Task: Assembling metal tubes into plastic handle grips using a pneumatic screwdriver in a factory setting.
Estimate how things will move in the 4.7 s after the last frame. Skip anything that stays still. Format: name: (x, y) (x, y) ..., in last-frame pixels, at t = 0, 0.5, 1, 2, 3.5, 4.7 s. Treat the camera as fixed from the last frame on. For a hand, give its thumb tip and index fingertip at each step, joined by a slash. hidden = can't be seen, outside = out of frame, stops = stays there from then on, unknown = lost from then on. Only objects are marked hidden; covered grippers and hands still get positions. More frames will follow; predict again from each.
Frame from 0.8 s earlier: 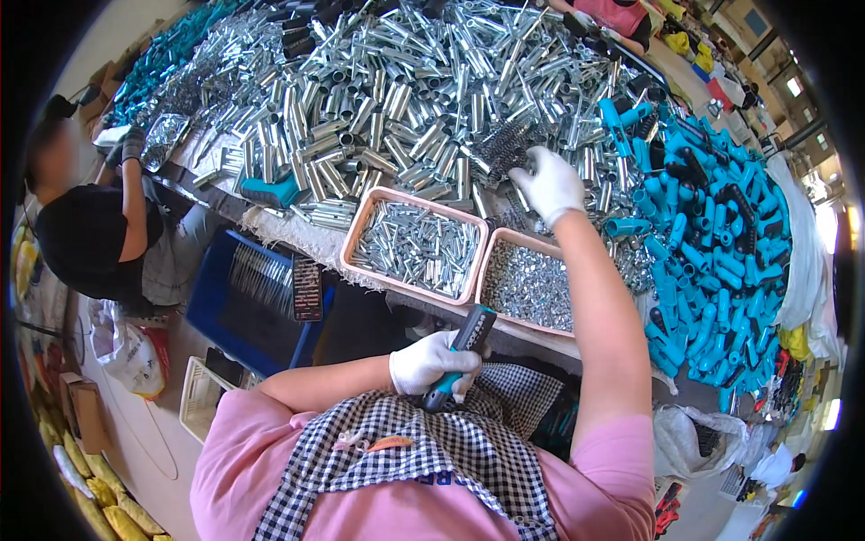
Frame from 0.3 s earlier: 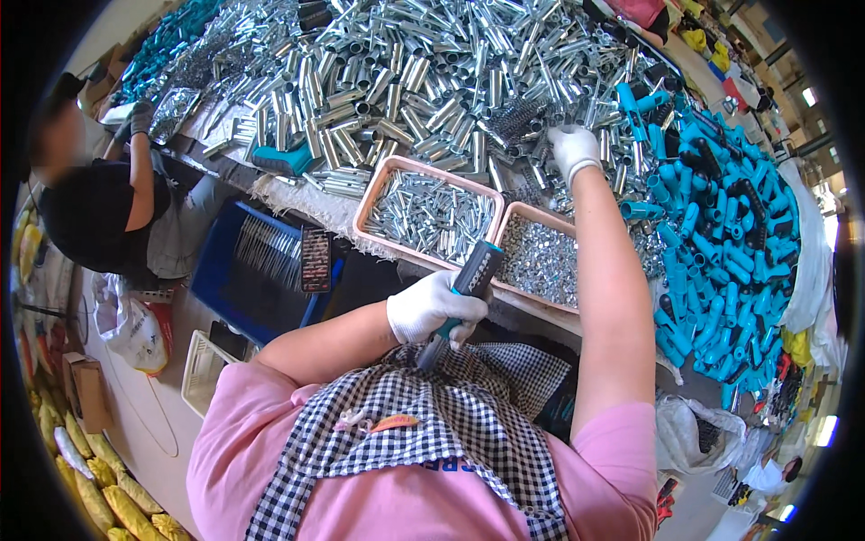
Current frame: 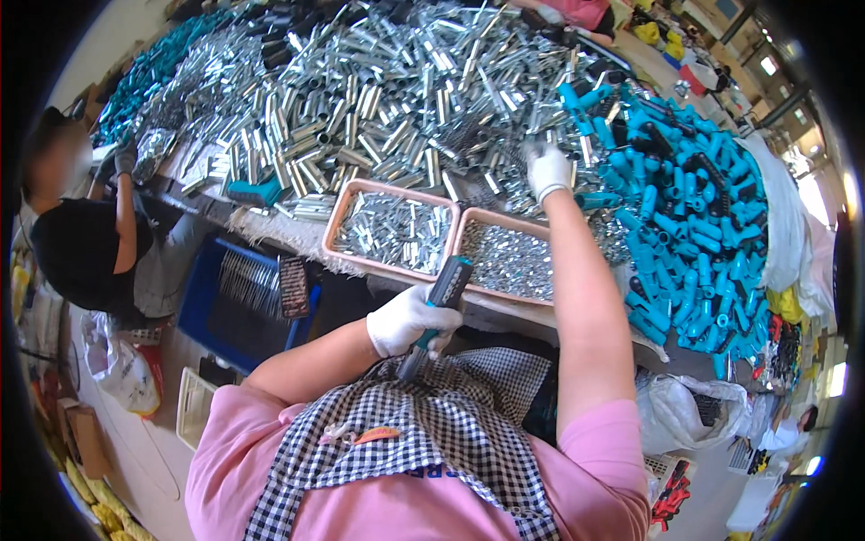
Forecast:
black and teal handle with metal tube: (437, 312) (452, 328) (458, 301) (463, 310) (418, 299) (421, 303)
teal plastic pistol grip: hidden hidden hidden (641, 187) (541, 219) (519, 347)
left hand: (462, 320)/(459, 319) (476, 336)/(475, 331) (460, 324)/(456, 299) (474, 330)/(464, 311) (424, 325)/(420, 302) (421, 304)/(421, 293)
right hand: (529, 146)/(535, 150) (556, 187)/(560, 194) (535, 292)/(532, 281) (650, 197)/(656, 182) (536, 244)/(540, 214) (526, 335)/(510, 311)

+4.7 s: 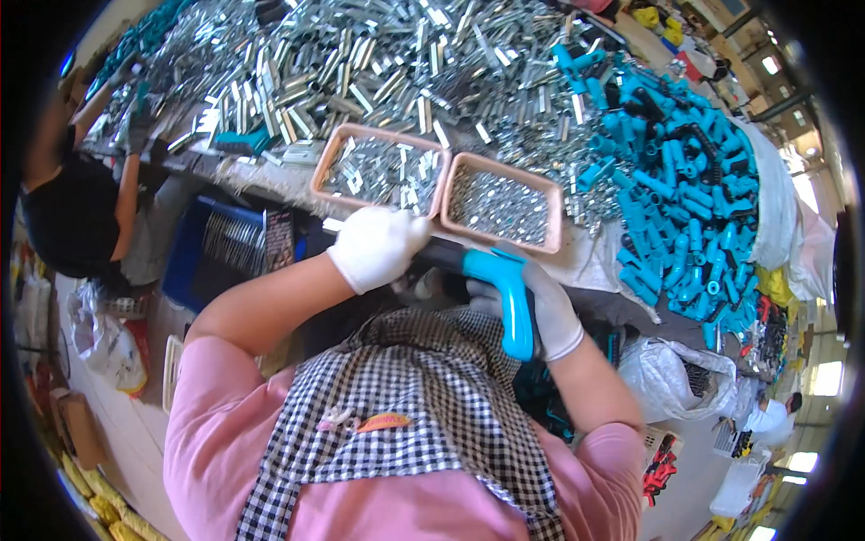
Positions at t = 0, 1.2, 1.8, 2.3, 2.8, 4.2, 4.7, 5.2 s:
black and teal handle with metal tube: (406, 245) (415, 315) (407, 307) (456, 184) (440, 261) (364, 303) (392, 327) (374, 285)
teal plastic pistol grip: (508, 287) (499, 326) (516, 270) (442, 289) hidden (278, 293) (278, 271) (279, 248)
small metal end fitting: hidden hidden hidden hidden (592, 227) (465, 304) hidden hidden
left hand: (406, 246)/(406, 234) (414, 309)/(416, 295) (406, 332)/(413, 322) (457, 148)/(476, 163) (462, 278)/(462, 263) (409, 326)/(393, 304) (418, 334)/(414, 332) (411, 310)/(407, 285)
right hand: (516, 271)/(497, 251) (534, 320)/(512, 268) (489, 308)/(472, 288) (442, 325)/(468, 247) (587, 230)/(598, 226) (451, 318)/(449, 298) (465, 336)/(459, 321) (460, 300)/(455, 319)

